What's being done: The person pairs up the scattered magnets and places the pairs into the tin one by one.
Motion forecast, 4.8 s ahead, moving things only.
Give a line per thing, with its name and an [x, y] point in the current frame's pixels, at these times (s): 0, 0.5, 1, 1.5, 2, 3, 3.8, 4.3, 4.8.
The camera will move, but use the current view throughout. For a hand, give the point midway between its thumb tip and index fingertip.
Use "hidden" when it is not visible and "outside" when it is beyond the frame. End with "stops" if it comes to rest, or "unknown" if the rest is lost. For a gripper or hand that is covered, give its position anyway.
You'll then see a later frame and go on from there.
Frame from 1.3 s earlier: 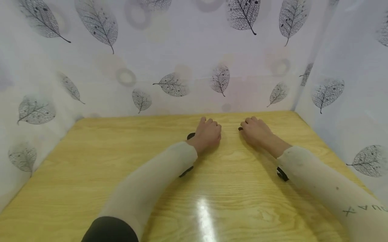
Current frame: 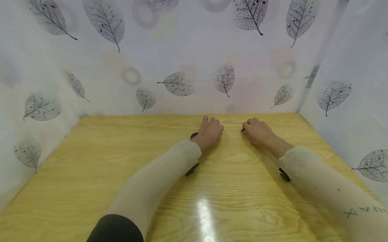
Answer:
small black magnet: [243, 130] [238, 133] [232, 136] [226, 138] [222, 138] [218, 138] [217, 139] [216, 140] [210, 134]
left hand: [219, 133] [219, 135] [218, 137] [218, 137] [218, 137] [206, 136] [197, 141] stops
right hand: [244, 132] [239, 133] [232, 136] [226, 138] [222, 139] [219, 139] [218, 139] [217, 139] [212, 134]

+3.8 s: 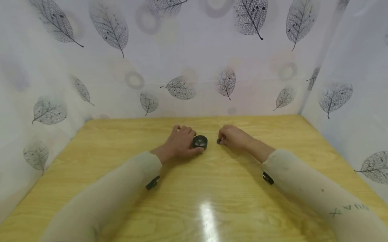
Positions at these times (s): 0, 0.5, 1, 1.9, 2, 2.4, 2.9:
small black magnet: [219, 141] [217, 142] [212, 137] hidden hidden hidden hidden
right hand: [220, 141] [219, 141] [214, 136] [200, 139] stops

